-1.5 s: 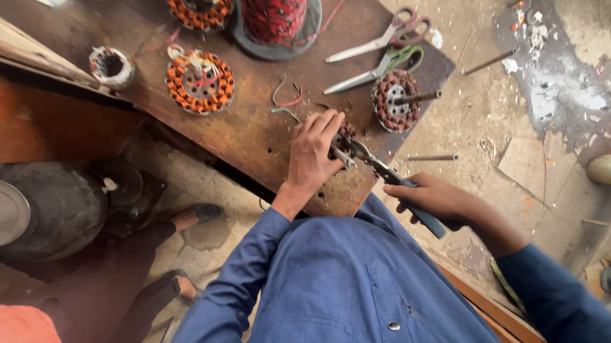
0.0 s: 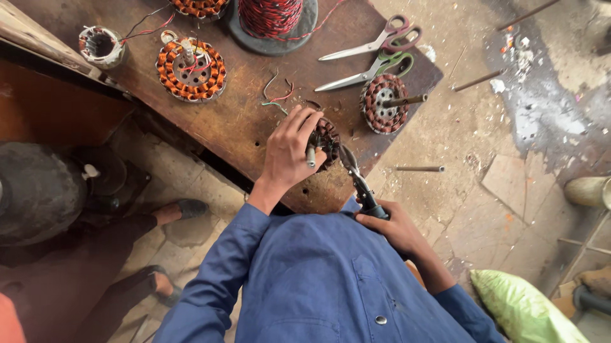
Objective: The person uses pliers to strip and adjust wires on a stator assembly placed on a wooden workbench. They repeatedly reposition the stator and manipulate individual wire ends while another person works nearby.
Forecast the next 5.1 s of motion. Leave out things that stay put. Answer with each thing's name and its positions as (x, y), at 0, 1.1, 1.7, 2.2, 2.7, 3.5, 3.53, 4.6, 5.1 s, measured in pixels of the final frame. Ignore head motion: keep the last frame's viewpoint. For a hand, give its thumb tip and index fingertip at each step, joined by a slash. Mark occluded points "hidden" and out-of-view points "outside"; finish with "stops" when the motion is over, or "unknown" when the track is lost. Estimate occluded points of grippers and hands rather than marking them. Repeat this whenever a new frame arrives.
black-handled metal snips: (364, 191) (353, 191) (355, 183) (372, 179) (366, 185) (357, 196) (358, 195) (346, 187) (353, 200)
dark brown wound stator with shaft: (315, 144) (302, 142) (303, 142) (305, 145) (309, 141) (310, 138) (311, 136) (313, 144) (309, 142)
left hand: (316, 148)/(317, 113) (297, 154)/(289, 106) (307, 155)/(293, 111) (306, 156)/(305, 111) (304, 150)/(310, 135) (312, 142)/(300, 135) (312, 142)/(299, 135) (316, 154)/(300, 144) (316, 140)/(300, 120)
right hand: (359, 219)/(359, 212) (358, 217)/(365, 218) (360, 193)/(355, 209) (379, 198)/(364, 202) (369, 201)/(358, 206) (358, 213)/(359, 223) (358, 213)/(359, 223) (352, 198)/(346, 217) (370, 204)/(351, 223)

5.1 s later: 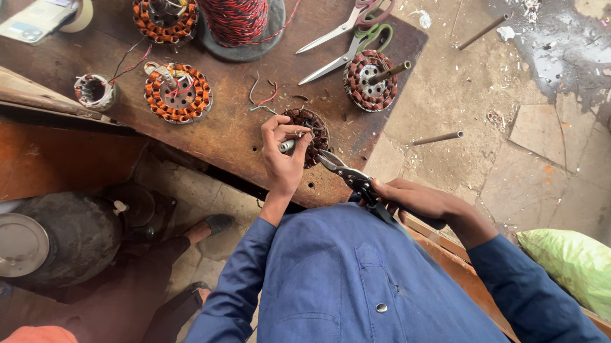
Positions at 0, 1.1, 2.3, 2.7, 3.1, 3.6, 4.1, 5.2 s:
black-handled metal snips: (360, 184) (339, 179) (366, 175) (366, 173) (364, 175) (367, 176) (364, 183) (363, 181)
left hand: (308, 134)/(287, 118) (311, 139)/(294, 128) (309, 132)/(309, 119) (302, 117)/(302, 113) (308, 137)/(312, 136) (311, 146)/(312, 148) (316, 147)/(310, 145) (311, 142)/(308, 131)
right hand: (376, 184)/(365, 207) (349, 178)/(351, 205) (376, 190)/(367, 205) (375, 188)/(366, 203) (376, 191)/(367, 204) (377, 194)/(373, 201) (379, 202)/(369, 207) (376, 199)/(366, 205)

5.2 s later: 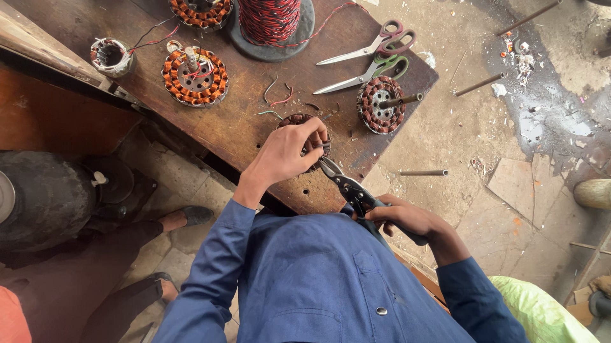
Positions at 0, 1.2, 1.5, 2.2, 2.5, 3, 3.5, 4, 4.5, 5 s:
left hand: (320, 149)/(319, 138) (315, 146)/(312, 132) (317, 144)/(312, 135) (310, 134)/(310, 130) (305, 143)/(312, 140) (317, 158)/(320, 161) (328, 159)/(327, 161) (326, 158)/(325, 159) (328, 160)/(327, 159) (333, 158)/(332, 159)

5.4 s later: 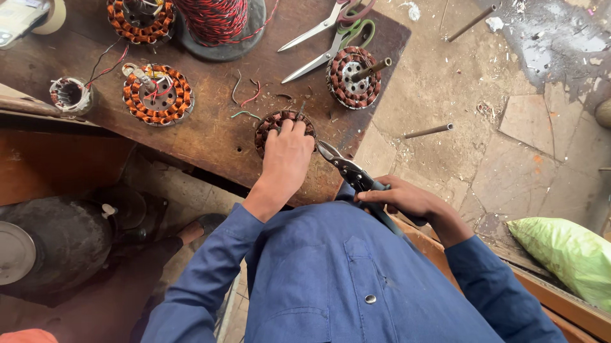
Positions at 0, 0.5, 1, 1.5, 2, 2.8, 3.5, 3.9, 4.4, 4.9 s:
black-handled metal snips: (357, 177) (352, 182) (348, 182) stops
right hand: (361, 197)/(360, 205) (356, 201)/(366, 210) (351, 201)/(357, 207) (352, 204)/(359, 210) (351, 204)/(357, 209) (351, 205)/(357, 210) (348, 208)/(353, 207) (355, 210)/(359, 208) (352, 207)/(356, 207) (351, 206)/(351, 206)

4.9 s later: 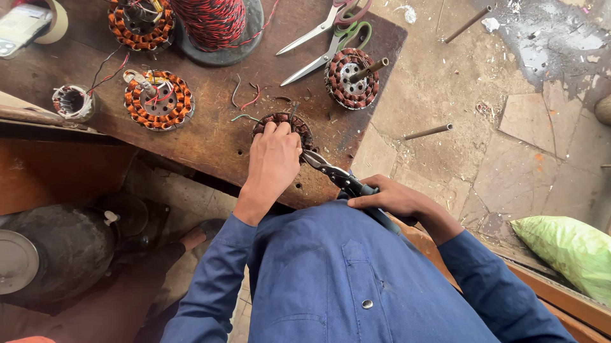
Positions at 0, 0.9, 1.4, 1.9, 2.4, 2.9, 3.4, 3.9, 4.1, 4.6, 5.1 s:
black-handled metal snips: (347, 183) (348, 183) (353, 179) (355, 179) (348, 184) (355, 179) (351, 184) (359, 176) stops
dark brown wound stator with shaft: (282, 141) (283, 139) (281, 141) (277, 144) (283, 150) (286, 150) (283, 154) (284, 155) (287, 157) (282, 157) (284, 161)
left hand: (300, 147)/(295, 148) (300, 146)/(295, 146) (297, 145)/(293, 146) (248, 124)/(277, 111) (279, 120)/(289, 118) (295, 131)/(294, 117) (288, 128)/(290, 121) (288, 130)/(291, 121) (290, 132)/(293, 124) (291, 138)/(293, 128) (292, 141)/(294, 131)
right hand: (351, 205)/(351, 205) (349, 205)/(351, 202) (355, 200)/(364, 205) (361, 200)/(373, 206) (355, 196)/(368, 208) (366, 191)/(377, 203) (370, 184)/(372, 199) (371, 190)/(394, 192) (366, 179)/(375, 183) (357, 189)/(361, 172) (366, 195)/(368, 177)

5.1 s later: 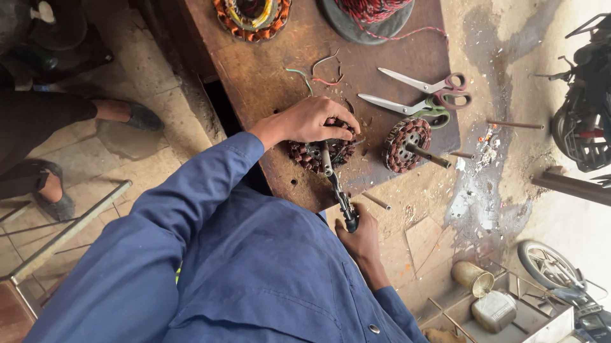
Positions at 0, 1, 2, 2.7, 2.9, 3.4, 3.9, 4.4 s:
black-handled metal snips: (345, 203) (345, 207) (354, 201) (363, 205) (348, 205) (361, 202) (353, 203) (350, 199)
dark brown wound stator with shaft: (322, 145) (322, 143) (328, 140) (333, 136) (333, 137) (333, 136) (325, 139) (330, 135)
left hand: (349, 139)/(353, 132) (349, 135)/(354, 125) (352, 129)/(357, 122) (352, 114)/(356, 109) (356, 119)/(349, 106) (355, 124)/(356, 112) stops
right hand: (337, 221)/(349, 209) (340, 228)/(345, 221) (345, 228)/(353, 228) (349, 230)/(354, 220) (341, 233)/(346, 226) (363, 222)/(375, 220) (353, 218)/(362, 222) (341, 212)/(352, 222)

